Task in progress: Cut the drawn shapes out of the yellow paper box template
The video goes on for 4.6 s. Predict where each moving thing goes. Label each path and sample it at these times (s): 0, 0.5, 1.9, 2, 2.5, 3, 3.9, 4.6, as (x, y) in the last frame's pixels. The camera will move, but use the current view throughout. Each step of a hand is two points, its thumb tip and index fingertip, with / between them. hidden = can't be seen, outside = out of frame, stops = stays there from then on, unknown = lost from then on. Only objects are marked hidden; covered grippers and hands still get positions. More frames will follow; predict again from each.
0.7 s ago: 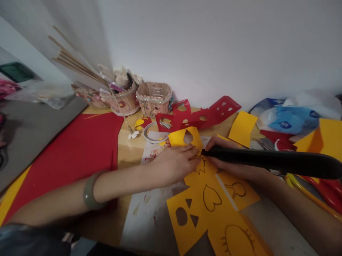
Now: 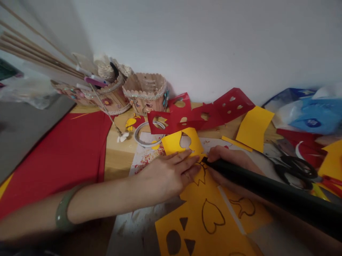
yellow paper box template: (212, 215) (212, 217) (237, 158) stops
black craft knife: (273, 191) (279, 190) (283, 183) (286, 185) (292, 188) (287, 186) (275, 190) (272, 191)
left hand: (188, 177)/(198, 167) (187, 171)/(197, 165) (190, 167)/(190, 163) (189, 166)/(190, 163) (189, 167)/(193, 161) (193, 172)/(200, 167) stops

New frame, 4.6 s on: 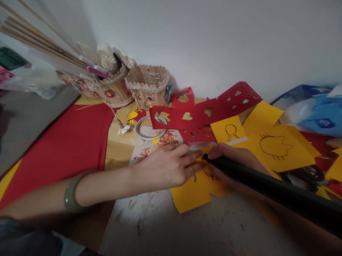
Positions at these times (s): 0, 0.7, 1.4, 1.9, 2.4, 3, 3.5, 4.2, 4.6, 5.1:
yellow paper box template: (239, 154) (239, 155) (250, 190) (224, 240) (210, 235) (208, 234) (207, 234) (207, 233) (207, 233) (208, 236)
black craft knife: (273, 190) (274, 192) outside outside (306, 202) (297, 215) (291, 226) (287, 222) (288, 222) outside
left hand: (191, 168)/(202, 163) (191, 169)/(202, 162) (186, 190)/(197, 172) (192, 185)/(198, 179) (192, 188)/(201, 184) (190, 185)/(201, 183) (188, 185)/(200, 182) (188, 185)/(200, 182) (188, 183)/(200, 182) (178, 190)/(196, 194)
right hand: (211, 166)/(213, 165) (213, 168)/(218, 169) (279, 164)/(291, 154) (220, 180)/(223, 177) (217, 177)/(221, 174) (216, 177)/(217, 178) (217, 183)/(219, 185) (219, 185)/(220, 186) (218, 184)/(220, 187) (269, 164)/(283, 157)

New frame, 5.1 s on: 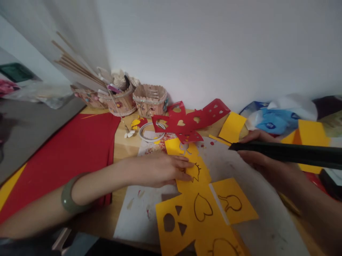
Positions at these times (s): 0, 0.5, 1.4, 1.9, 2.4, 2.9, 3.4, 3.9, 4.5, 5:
yellow paper box template: (203, 208) (216, 156) (207, 152) (206, 150) (207, 150) (207, 150) (213, 160) (216, 166) (219, 192) (221, 192)
black craft knife: (287, 153) (270, 158) (230, 172) (229, 174) (224, 179) (225, 180) (233, 154) (239, 152) (247, 147) (242, 159)
left hand: (178, 178)/(192, 180) (197, 181)/(194, 173) (186, 179)/(186, 167) (185, 178)/(186, 166) (184, 176)/(185, 164) (184, 176)/(183, 165) (183, 175)/(184, 166) (184, 173)/(184, 169) (182, 167)/(189, 166) (179, 165)/(190, 166)
right hand: (236, 150)/(244, 145) (202, 156)/(203, 151) (189, 159)/(190, 158) (189, 162)/(190, 159) (191, 162)/(191, 162) (192, 163)/(191, 163) (198, 149)/(202, 146) (195, 153)/(194, 151) (199, 154)/(199, 153) (199, 159)/(199, 160)

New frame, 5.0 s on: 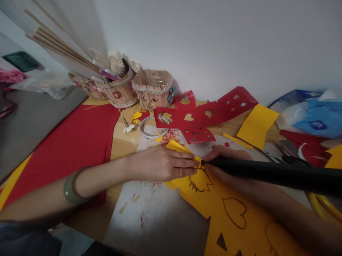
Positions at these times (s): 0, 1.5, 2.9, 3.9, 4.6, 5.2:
yellow paper box template: (235, 212) (236, 211) (235, 157) stops
black craft knife: (273, 173) (286, 166) (273, 185) (268, 180) stops
left hand: (183, 169)/(196, 170) (187, 177)/(197, 172) (191, 191)/(200, 178) (193, 174)/(192, 169) stops

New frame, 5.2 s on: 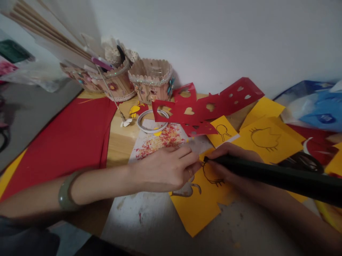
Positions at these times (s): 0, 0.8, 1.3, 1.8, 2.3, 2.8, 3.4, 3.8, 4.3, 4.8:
yellow paper box template: (237, 151) (236, 151) (235, 152) (235, 152) (235, 151) (235, 151) (235, 151) (235, 154) (248, 164) (240, 155)
black craft knife: (274, 175) (267, 176) (264, 182) (265, 177) (261, 176) (260, 179) (260, 180) (269, 164) outside hidden
left hand: (193, 169)/(193, 165) (193, 169)/(190, 166) (191, 172)/(191, 165) (191, 172)/(191, 167) (192, 172)/(191, 166) (191, 171)/(191, 165) (191, 173)/(192, 165) (193, 169)/(192, 164) (208, 170)/(208, 170) (219, 211)/(210, 198)
right hand: (209, 161)/(209, 162) (209, 162)/(209, 162) (210, 165)/(211, 167) (209, 162)/(211, 162) (209, 163)/(208, 162) (210, 164)/(210, 165) (211, 165)/(211, 165) (218, 155)/(221, 154) (287, 151)/(305, 148) unknown

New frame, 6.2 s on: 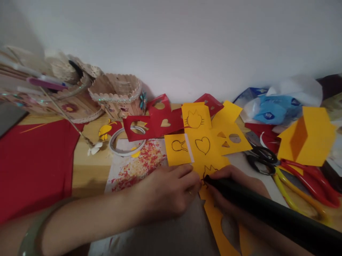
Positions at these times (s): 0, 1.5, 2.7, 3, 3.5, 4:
yellow paper box template: (203, 146) (201, 146) (208, 153) (213, 151) (225, 168) (248, 197)
black craft knife: (271, 215) (250, 215) outside outside outside hidden
left hand: (195, 187)/(192, 188) (193, 190)/(201, 182) (203, 192)/(199, 177) (202, 190)/(203, 165) (196, 206)/(194, 167) (180, 244)/(204, 203)
right hand: (209, 182)/(211, 182) (213, 191)/(213, 196) (260, 159)/(269, 159) (242, 171)/(243, 164) (306, 190)/(314, 188) unknown

